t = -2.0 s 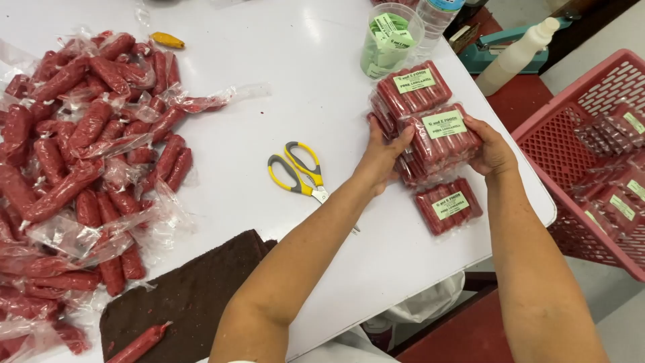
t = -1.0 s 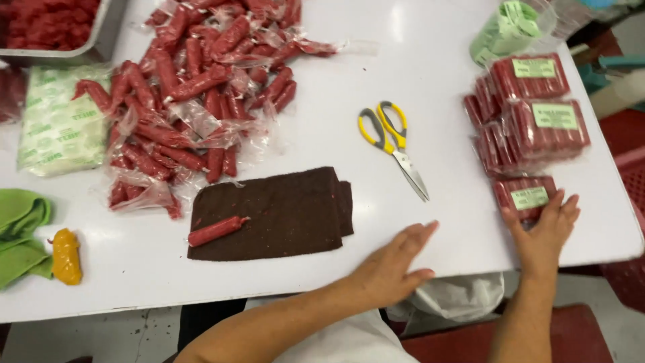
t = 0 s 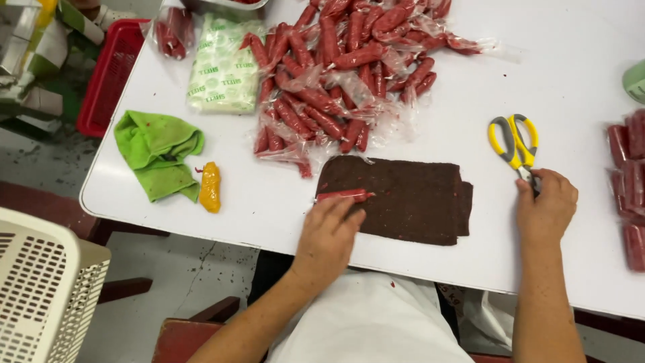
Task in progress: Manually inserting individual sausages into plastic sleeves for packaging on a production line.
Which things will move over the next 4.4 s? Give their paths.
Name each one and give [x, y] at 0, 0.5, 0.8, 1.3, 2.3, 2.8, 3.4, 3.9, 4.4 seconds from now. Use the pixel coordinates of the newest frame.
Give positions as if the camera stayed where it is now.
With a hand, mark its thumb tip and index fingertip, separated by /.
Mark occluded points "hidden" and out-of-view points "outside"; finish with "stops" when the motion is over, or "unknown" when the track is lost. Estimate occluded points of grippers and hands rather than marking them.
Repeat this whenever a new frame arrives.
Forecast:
yellow and grey scissors: [520, 159] [504, 164] [501, 165] [509, 168] [504, 172] [493, 177] [521, 187] stops
stack of labelled sausage packs: [630, 161] [630, 161] [630, 161] [630, 161] [630, 161] [630, 161] [630, 161] outside outside
red sausage in plastic sleeve: [343, 197] [354, 204] [356, 201] [362, 201] [361, 199] [355, 197] [350, 203] stops
left hand: [355, 222]/[362, 213] [353, 214]/[350, 198] [356, 211]/[356, 192] [356, 209]/[359, 190] [354, 208]/[363, 195] [346, 208]/[355, 190] [545, 200]/[533, 156] outside outside
right hand: [523, 182]/[536, 173] [520, 185]/[530, 172] [522, 183]/[528, 170] [531, 190]/[527, 170] [514, 206]/[520, 188] [517, 207]/[519, 185] [590, 251]/[592, 234] outside outside

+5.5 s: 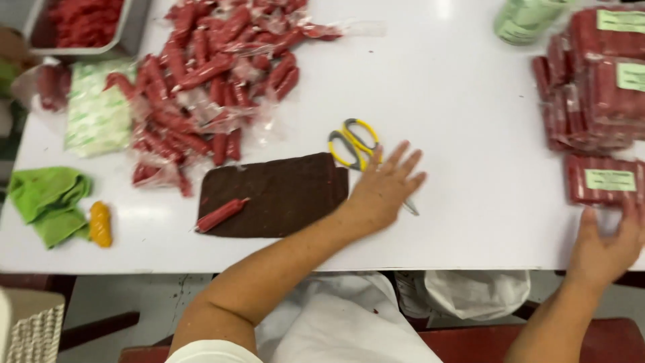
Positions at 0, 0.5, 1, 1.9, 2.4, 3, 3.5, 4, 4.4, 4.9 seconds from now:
yellow and grey scissors: [361, 151] [450, 161] [442, 159] stops
yellow wrapped pricking tool: [100, 224] [100, 224] [100, 224] [100, 224] [100, 224] [100, 224] [100, 224] [100, 224] [99, 210] [154, 188]
single labelled sausage pack: [605, 182] hidden hidden [543, 182] stops
red sausage in plastic sleeve: hidden hidden [126, 172] [195, 176] [214, 204] [250, 227] [226, 242] [234, 228] [244, 216] [261, 238]
left hand: [398, 202]/[429, 177] [486, 186]/[510, 178] [158, 185]/[149, 170] [136, 143]/[168, 149] [164, 194]/[201, 208] [233, 273]/[238, 283] [254, 244]/[259, 255] [224, 213]/[226, 233] [114, 212]/[90, 206] [233, 218]/[229, 218]

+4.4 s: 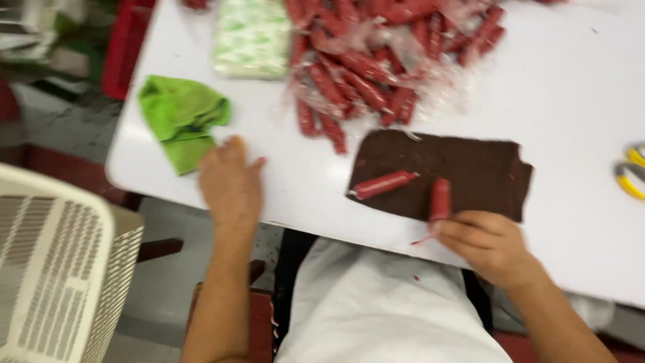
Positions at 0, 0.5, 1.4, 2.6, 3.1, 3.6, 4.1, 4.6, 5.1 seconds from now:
yellow wrapped pricking tool: [236, 147] [311, 138] [469, 118] [454, 126] stops
red sausage in plastic sleeve: [383, 185] [383, 185] [383, 185] [383, 185] [383, 185] [393, 178] [404, 172] outside outside
red sausage in plastic sleeve: [439, 202] [445, 223] [514, 218] [504, 195] [566, 212] [523, 233] outside outside outside
left hand: [265, 157]/[242, 143] [429, 202]/[434, 203] [477, 170]/[502, 126] [478, 204]/[471, 166] [518, 217]/[528, 205] [489, 153]/[481, 154] [404, 186]/[410, 160] [402, 92]/[411, 72] [436, 35]/[429, 19]
right hand: [456, 236]/[442, 235] [426, 259]/[426, 255] [498, 218]/[477, 225] [472, 187]/[499, 167] [486, 199]/[469, 182] [487, 193]/[466, 205] outside outside [490, 176]/[475, 153]

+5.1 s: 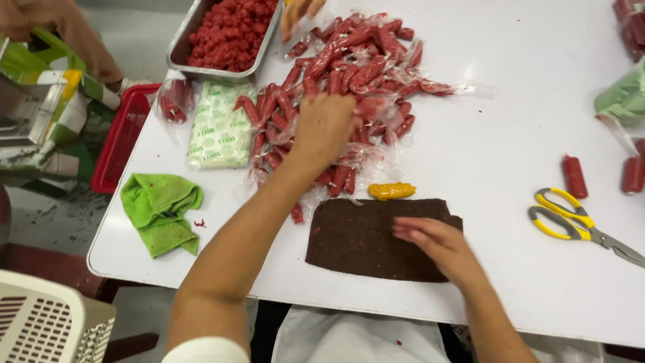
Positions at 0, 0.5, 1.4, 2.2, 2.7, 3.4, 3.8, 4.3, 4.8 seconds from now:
red sausage in plastic sleeve: [355, 116] [383, 249] [384, 286] [386, 235] [398, 272] [411, 260] [400, 297] [501, 259] [625, 213]
red sausage in plastic sleeve: hidden hidden hidden hidden hidden hidden hidden [312, 142] [403, 217]
left hand: [358, 129]/[350, 119] [411, 223]/[416, 199] [356, 337]/[362, 349] [399, 265]/[394, 282] [401, 269]/[392, 268] [395, 266]/[397, 254] [377, 257]/[386, 259] [328, 154]/[331, 156] [419, 187]/[427, 180]
right hand: [418, 230]/[406, 213] [399, 234]/[381, 246] [385, 328]/[374, 333] [392, 251]/[390, 248] [398, 281]/[396, 280] [393, 264]/[409, 248] [390, 275]/[382, 292] [558, 173]/[577, 146] [400, 201]/[398, 221]

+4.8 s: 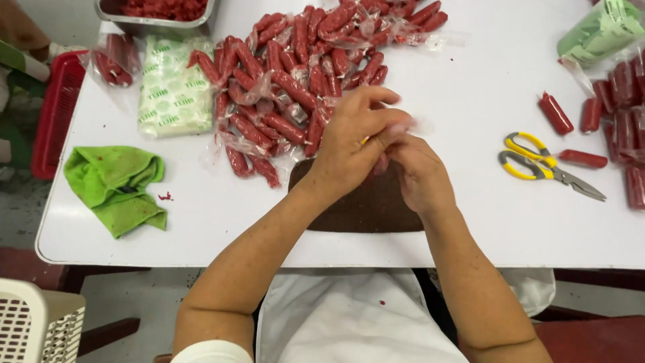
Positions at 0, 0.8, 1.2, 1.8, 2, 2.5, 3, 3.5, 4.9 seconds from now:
yellow wrapped pricking tool: [369, 145] [369, 145] [382, 144] [404, 191] [362, 162] [327, 169] stops
red sausage in plastic sleeve: [383, 161] [412, 220] [462, 188] [438, 188] [438, 184] [387, 236] [364, 256] [374, 197] [362, 241]
left hand: [399, 125]/[407, 117] [468, 164]/[464, 179] [377, 154]/[377, 135] [393, 190]/[403, 178] [371, 187]/[374, 142] [367, 290]/[373, 297] [385, 254]/[392, 259] [382, 213]/[379, 230] [333, 280]/[353, 293]
right hand: [378, 147]/[377, 168] [437, 212]/[427, 215] [503, 186]/[502, 187] [483, 183]/[480, 186] [460, 182]/[454, 187] [394, 275]/[383, 273] [395, 241]/[394, 243] [396, 217]/[395, 217] [342, 288]/[338, 282]

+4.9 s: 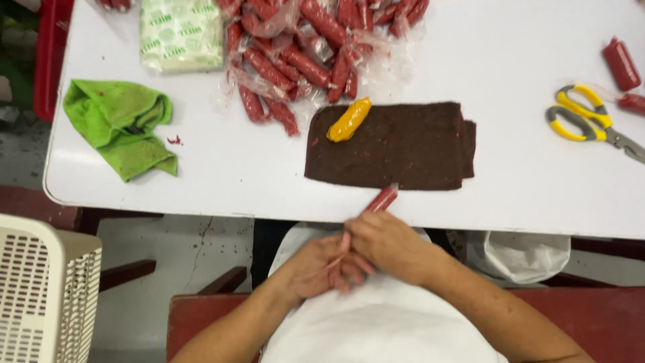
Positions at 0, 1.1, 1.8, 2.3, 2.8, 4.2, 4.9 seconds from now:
red sausage in plastic sleeve: [381, 201] [428, 229] [397, 181] [382, 268] [365, 165] [384, 150] [582, 91]
left hand: [348, 238]/[368, 253] [378, 184]/[378, 216] [267, 205]/[303, 199] [337, 235]/[336, 248] [379, 180]/[377, 177] [360, 171]/[366, 121] [349, 66]/[375, 42]
right hand: [358, 247]/[353, 241] [439, 232]/[439, 249] [389, 225]/[370, 228] [399, 256]/[394, 266] [385, 187]/[384, 187] [374, 162]/[369, 161] [562, 88]/[558, 83]

